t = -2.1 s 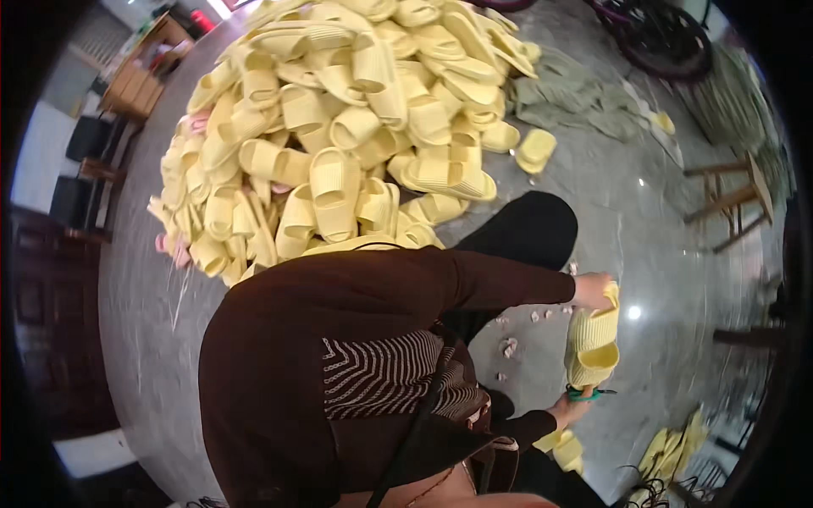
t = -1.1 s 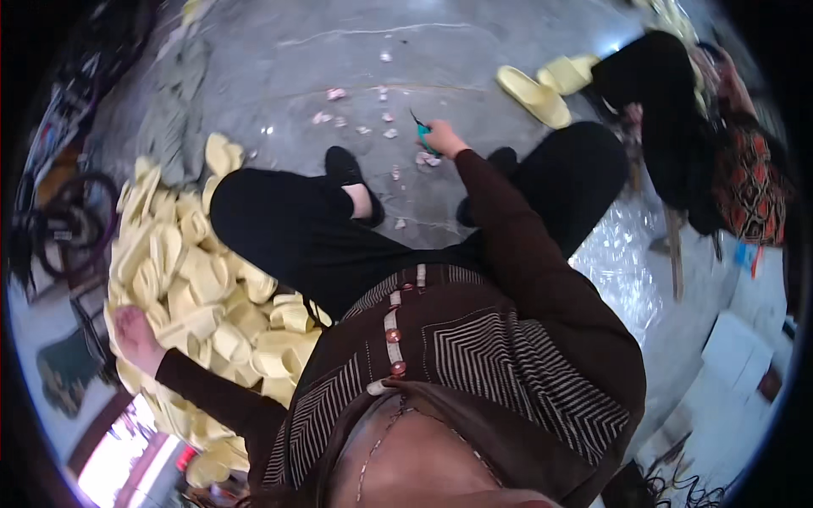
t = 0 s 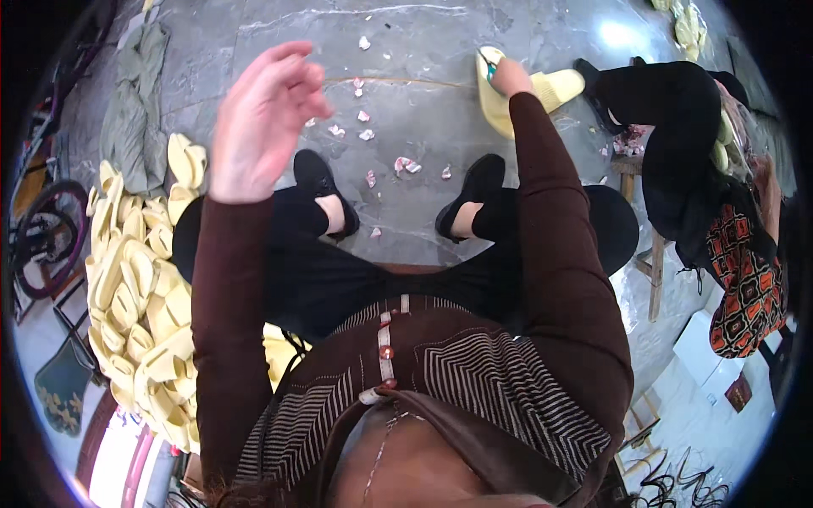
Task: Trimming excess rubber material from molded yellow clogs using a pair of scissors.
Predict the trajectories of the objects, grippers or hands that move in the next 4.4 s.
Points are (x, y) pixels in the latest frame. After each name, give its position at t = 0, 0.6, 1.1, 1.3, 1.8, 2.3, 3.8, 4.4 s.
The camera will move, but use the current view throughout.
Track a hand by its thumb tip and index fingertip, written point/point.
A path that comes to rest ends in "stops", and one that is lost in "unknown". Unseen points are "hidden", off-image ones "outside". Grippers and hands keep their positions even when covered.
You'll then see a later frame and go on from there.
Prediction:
green-handled scissors: (490, 69) (440, 100) (443, 122) (445, 128) (457, 140) (413, 164) (415, 177) (406, 176)
yellow rubber slipper: (495, 95) (374, 129) (398, 133) (402, 136) (400, 158) (377, 163) stops
yellow rubber slipper: (556, 88) (395, 161) (369, 277) stops
left hand: (293, 58)/(311, 48) (385, 135)/(379, 119) (392, 138)/(394, 131) (396, 141)/(399, 141) (387, 144)/(391, 144) (369, 149)/(372, 148) stops
right hand: (498, 70)/(502, 69) (424, 80)/(427, 80) (439, 100)/(443, 103) (440, 107)/(443, 111) (450, 123)/(451, 125) (406, 172)/(402, 159) (422, 179)/(420, 169) (410, 178)/(410, 168)

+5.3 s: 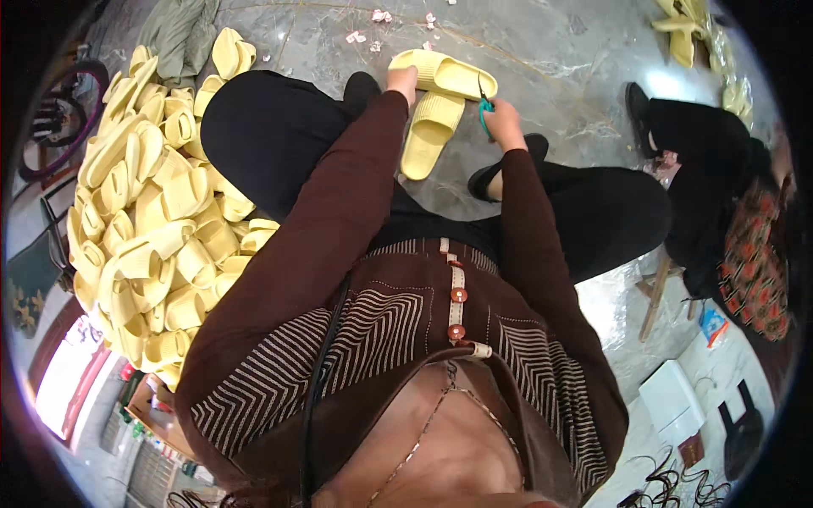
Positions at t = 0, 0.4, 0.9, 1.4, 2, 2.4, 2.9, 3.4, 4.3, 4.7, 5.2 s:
green-handled scissors: (485, 109) (519, 116) (558, 73) (576, 89) (659, 125) (602, 98) (599, 102) (606, 95) (590, 88) (564, 106) (530, 112)
yellow rubber slipper: (443, 74) (481, 93) (526, 104) (534, 113) (606, 64) (572, 44) (577, 39) (560, 42) (547, 54) outside hidden
yellow rubber slipper: (432, 131) (432, 131) (432, 131) (451, 152) (488, 19) outside outside outside (488, 6) (186, 33) hidden
left hand: (413, 66)/(411, 65) (462, 76)/(464, 76) (532, 81)/(541, 76) (455, 129)/(455, 125) outside outside outside outside outside (177, 79)/(174, 67) (86, 232)/(90, 216)
right hand: (481, 106)/(488, 105) (509, 115)/(514, 108) (556, 73)/(563, 62) (575, 89)/(585, 84) (652, 109)/(670, 116) (597, 83)/(610, 84) (599, 87)/(603, 78) (595, 81)/(601, 80) (583, 78)/(586, 76) (567, 85)/(563, 93) (532, 95)/(529, 100)

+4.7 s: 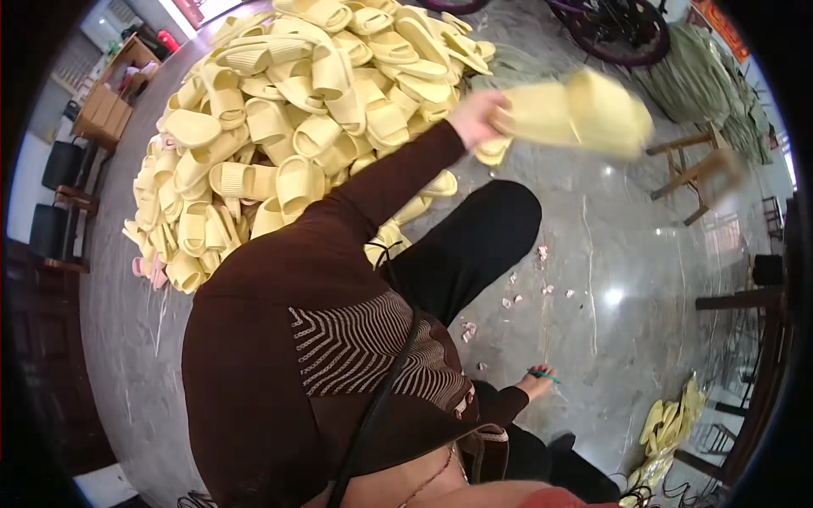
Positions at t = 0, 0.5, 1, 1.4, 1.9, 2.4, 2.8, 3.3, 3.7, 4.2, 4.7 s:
green-handled scissors: (544, 375) (523, 357) (513, 342) (505, 329) (535, 346) (573, 369) (499, 370) (536, 370) (547, 359) (553, 346) (514, 345)
left hand: (504, 109)/(509, 101) (340, 2)/(351, 5) unknown
right hand: (559, 367)/(552, 368) (535, 351)/(531, 351) (492, 336)/(496, 337) (501, 328)/(508, 331) (688, 375)/(696, 368) (564, 370)/(575, 360) (506, 374)/(509, 369) (535, 363)/(534, 370) (545, 353)/(550, 357) (545, 339)/(553, 340) (508, 348)/(516, 338)

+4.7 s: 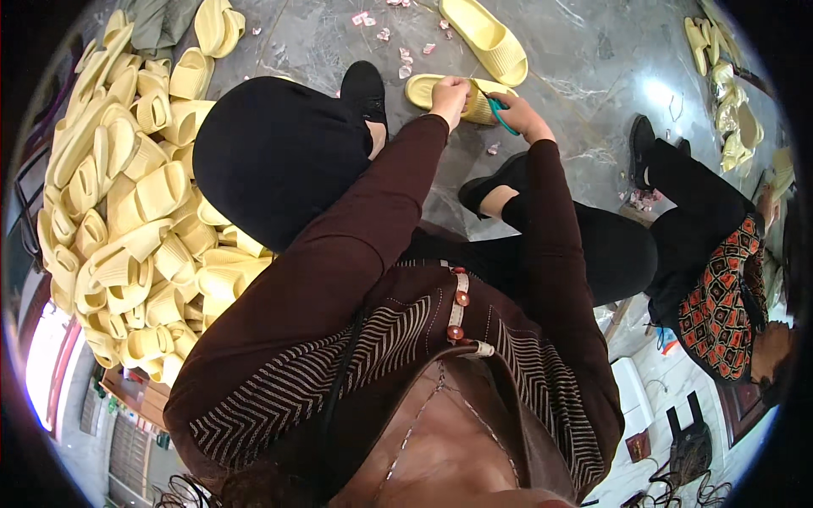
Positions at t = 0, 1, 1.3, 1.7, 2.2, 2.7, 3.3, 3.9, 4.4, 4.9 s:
green-handled scissors: (497, 108) (513, 107) (507, 114) (551, 115) (675, 151) (612, 101) (603, 104) (595, 101) (582, 99) (556, 87)
yellow rubber slipper: (465, 99) (465, 99) (477, 107) (525, 129) (646, 141) (564, 86) (566, 76) (564, 72) (541, 68) hidden
yellow rubber slipper: (485, 38) (485, 38) (482, 38) (511, 6) (478, 29) (431, 97) (490, 27) (466, 10) (458, 27) (26, 225)
left hand: (469, 85)/(469, 85) (470, 108)/(465, 105) (488, 54)/(485, 51) (484, 2)/(489, 4) outside (505, 76)/(470, 38) outside outside outside (62, 233)/(43, 230)
right hand: (494, 118)/(491, 97) (502, 106)/(516, 104) (494, 111)/(500, 110) (550, 118)/(559, 107) (667, 143)/(686, 145) (606, 91)/(604, 78) (593, 88)/(589, 88) (586, 88)/(587, 88) (585, 84)/(580, 73) (548, 69)/(543, 70)

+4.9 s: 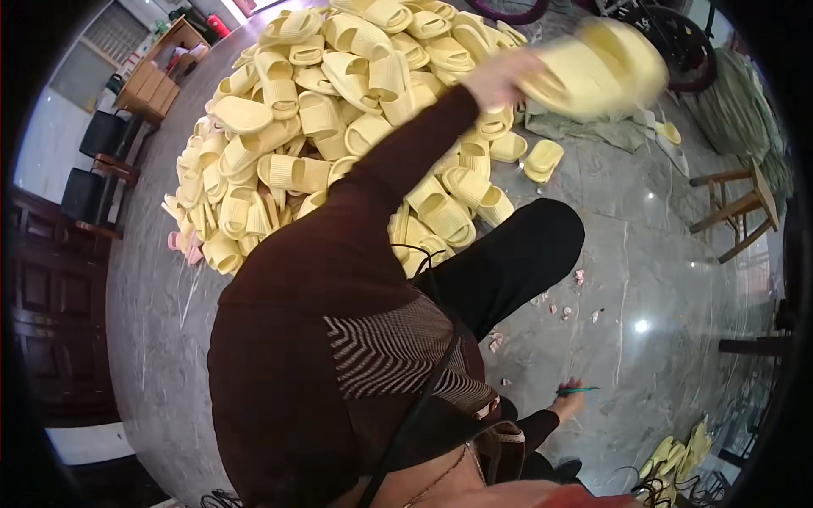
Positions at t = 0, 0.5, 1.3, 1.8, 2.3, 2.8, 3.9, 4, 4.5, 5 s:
green-handled scissors: (574, 390) (553, 369) (572, 403) (518, 432) (526, 439) (568, 402) (526, 352) (529, 337) (531, 338) (539, 366)
yellow rubber slipper: hidden hidden (533, 422) (533, 422) (545, 425) (584, 374) (568, 349) (568, 349) (568, 349) (565, 340)
yellow rubber slipper: hidden hidden (597, 428) (597, 428) (597, 428) (565, 324) (523, 326) (521, 312) (518, 316) (535, 312)
left hand: (528, 88)/(539, 74) (340, 77)/(345, 69) (657, 335)/(657, 336) (656, 354)/(656, 354) (647, 354)/(646, 352) (594, 342)/(590, 342) (536, 301)/(534, 304) (533, 290)/(530, 293) (533, 302)/(528, 304) (528, 355)/(525, 355)
right hand: (583, 378)/(579, 377) (547, 366)/(549, 367) (569, 401)/(574, 408) (528, 436)/(526, 437) (531, 419)/(532, 423) (582, 395)/(583, 386) (525, 340)/(523, 337) (526, 330)/(522, 328) (530, 330)/(524, 330) (546, 359)/(540, 360)

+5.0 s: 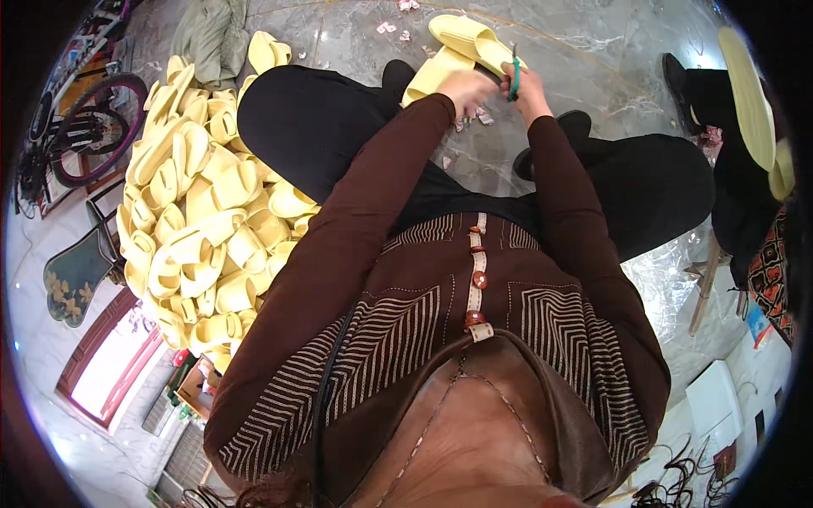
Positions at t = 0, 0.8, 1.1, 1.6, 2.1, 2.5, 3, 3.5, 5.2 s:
green-handled scissors: (514, 75) (483, 113) (505, 91) (557, 86) (565, 119) (582, 90) (609, 80) (608, 76) (575, 61)
yellow rubber slipper: (475, 43) (477, 38) (477, 38) (477, 38) (469, 25) outside outside outside outside
yellow rubber slipper: (434, 75) (458, 92) (462, 84) (507, 41) (519, 70) (538, 47) (550, 14) (539, 12) outside
left hand: (492, 92)/(493, 93) (450, 71)/(438, 73) (449, 59)/(463, 65) (479, 34)/(485, 35) (477, 35)/(461, 17) (476, 3)/outside outside outside outside
right hand: (506, 65)/(506, 72) (471, 103)/(474, 107) (491, 86)/(503, 81) (544, 78)/(555, 77) (553, 113)/(569, 112) (567, 83)/(592, 79) (589, 67)/(615, 58) (585, 69)/(602, 52) (553, 50)/(553, 37)

